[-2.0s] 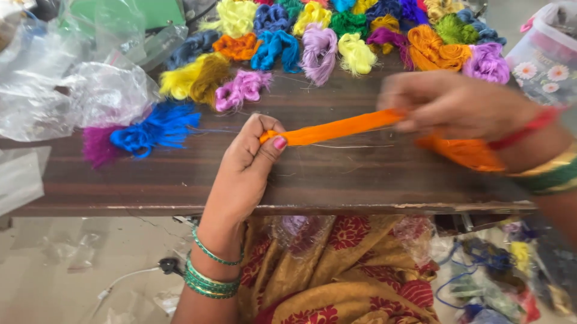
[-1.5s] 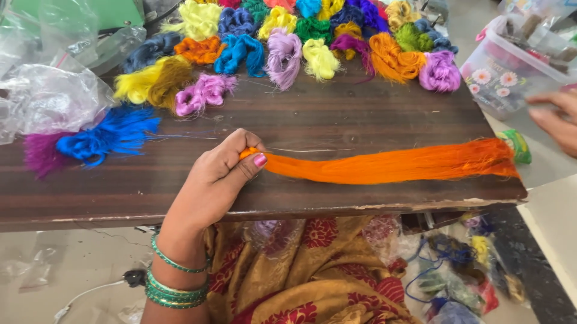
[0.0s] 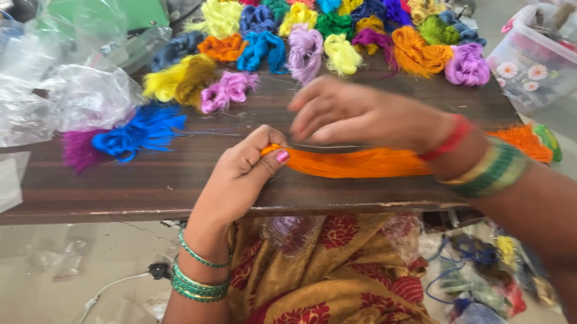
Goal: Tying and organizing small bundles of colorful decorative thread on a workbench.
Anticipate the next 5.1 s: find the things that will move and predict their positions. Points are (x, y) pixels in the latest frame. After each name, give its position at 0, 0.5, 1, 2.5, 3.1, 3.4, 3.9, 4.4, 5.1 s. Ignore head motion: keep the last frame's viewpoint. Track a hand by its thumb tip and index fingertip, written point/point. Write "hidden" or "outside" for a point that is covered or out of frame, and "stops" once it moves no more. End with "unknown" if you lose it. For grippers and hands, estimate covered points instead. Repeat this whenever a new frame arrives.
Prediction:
long orange thread bundle: (392, 163) (401, 150) (389, 165) (386, 165) (393, 158) (397, 154) (383, 144) (381, 148) (392, 144)
left hand: (287, 154)/(283, 158) (282, 156)/(278, 159) (283, 154)/(283, 158) (272, 145)/(271, 146) (272, 143)/(271, 150) (273, 141)/(274, 152) (272, 143)/(269, 156) (270, 140)/(268, 152) (282, 146)/(274, 162)
right hand: (317, 138)/(292, 112) (555, 128)/(552, 120) (412, 111)/(396, 86) (347, 162)/(330, 139) (568, 96)/(563, 91) (295, 173)/(291, 119) (512, 134)/(509, 112) (463, 109)/(464, 79) (531, 124)/(520, 98)

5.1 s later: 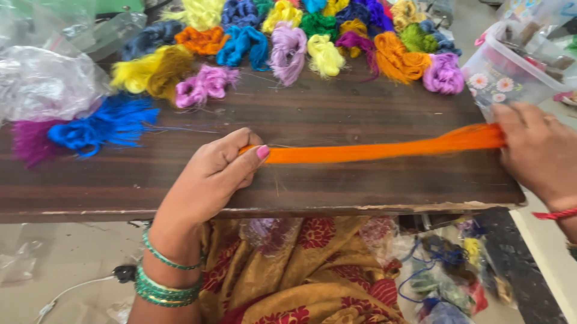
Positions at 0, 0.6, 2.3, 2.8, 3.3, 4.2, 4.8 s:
long orange thread bundle: (374, 150) (371, 166) (375, 164) (381, 154) (371, 146) (371, 161) (372, 166)
left hand: (262, 150)/(253, 166) (265, 154)/(260, 164) (280, 168)/(275, 163) (270, 159)/(265, 169) (272, 158)/(264, 173) (258, 160)/(260, 164) (259, 164)/(261, 167)
right hand: (503, 136)/(494, 111) (376, 119)/(354, 96) (531, 150)/(532, 109) (352, 158)/(353, 97) (481, 126)/(483, 116) (468, 128)/(464, 100) (454, 144)/(429, 125)

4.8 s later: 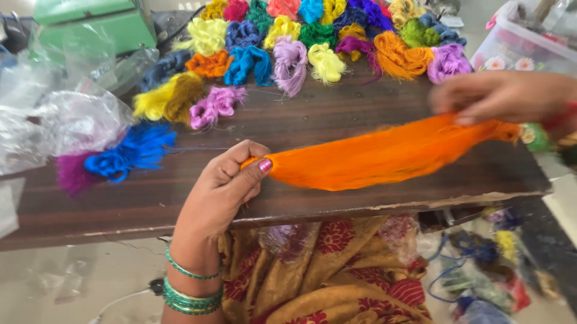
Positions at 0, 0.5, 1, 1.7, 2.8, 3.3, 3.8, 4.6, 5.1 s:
long orange thread bundle: (379, 157) (402, 169) (372, 131) (354, 166) (390, 157) (375, 139) (396, 166) (407, 165) (406, 161)
left hand: (268, 164)/(271, 167) (272, 164)/(274, 167) (268, 160)/(270, 162) (276, 158)/(278, 164) (281, 159)/(283, 165) (275, 164)/(277, 167) (284, 163)/(286, 169) (303, 168)/(301, 170) (309, 167)/(305, 171)
right hand: (463, 128)/(436, 112) (450, 102)/(439, 85) (435, 132)/(415, 113) (352, 147)/(344, 104) (435, 105)/(416, 86) (469, 127)/(452, 112) (483, 103)/(471, 91) (546, 136)/(531, 118) (533, 117)/(519, 115)

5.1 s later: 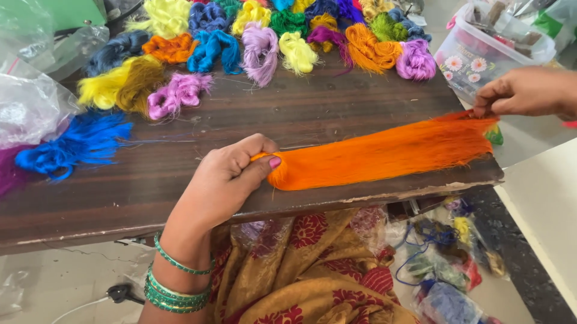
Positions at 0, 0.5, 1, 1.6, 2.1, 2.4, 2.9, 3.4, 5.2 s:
long orange thread bundle: (374, 155) (365, 156) (365, 152) (367, 146) (382, 132) (362, 130) (369, 152) stops
left hand: (276, 160)/(271, 165) (260, 149)/(261, 157) (257, 146)/(257, 147) (257, 148)/(260, 149) (256, 148)/(260, 148) (257, 145)/(260, 146) (254, 144)/(256, 146) (247, 139)/(252, 138) (246, 142)/(250, 143)
right hand: (489, 113)/(476, 111) (509, 108)/(506, 101) (298, 149)/(274, 137) (522, 143)/(509, 124) (270, 147)/(251, 122) (454, 119)/(435, 115) (458, 114)/(456, 84) (305, 143)/(281, 128) (462, 100)/(451, 83)

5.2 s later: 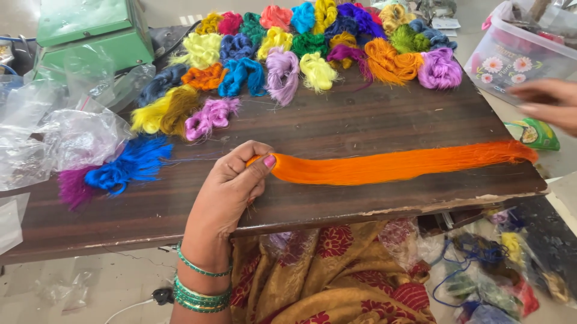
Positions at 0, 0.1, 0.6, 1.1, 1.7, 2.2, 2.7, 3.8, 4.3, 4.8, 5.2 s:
long orange thread bundle: (388, 166) (384, 165) (370, 160) (387, 163) (380, 163) (377, 171) (353, 171) (393, 162) (376, 143) (387, 152) (365, 159)
right hand: (498, 105)/(486, 87) (403, 119)/(387, 92) (410, 145)/(401, 134) (565, 129)/(533, 105) (346, 148)/(325, 155) (541, 120)/(523, 93) (280, 165)/(260, 139) (298, 173)/(288, 117) (484, 128)/(478, 95) (495, 125)/(479, 96) (301, 153)/(287, 135)

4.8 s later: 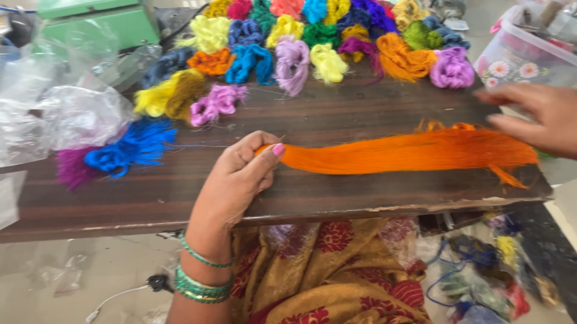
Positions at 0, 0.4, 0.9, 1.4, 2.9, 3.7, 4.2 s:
long orange thread bundle: (397, 153) (373, 158) (392, 167) (372, 169) (383, 174) (391, 162) (387, 176)
right hand: (500, 133)/(486, 102) (307, 148)/(292, 129) (558, 156)/(550, 147) (301, 154)/(281, 132) (309, 158)/(280, 120) outside/(557, 124) (312, 177)/(268, 127)

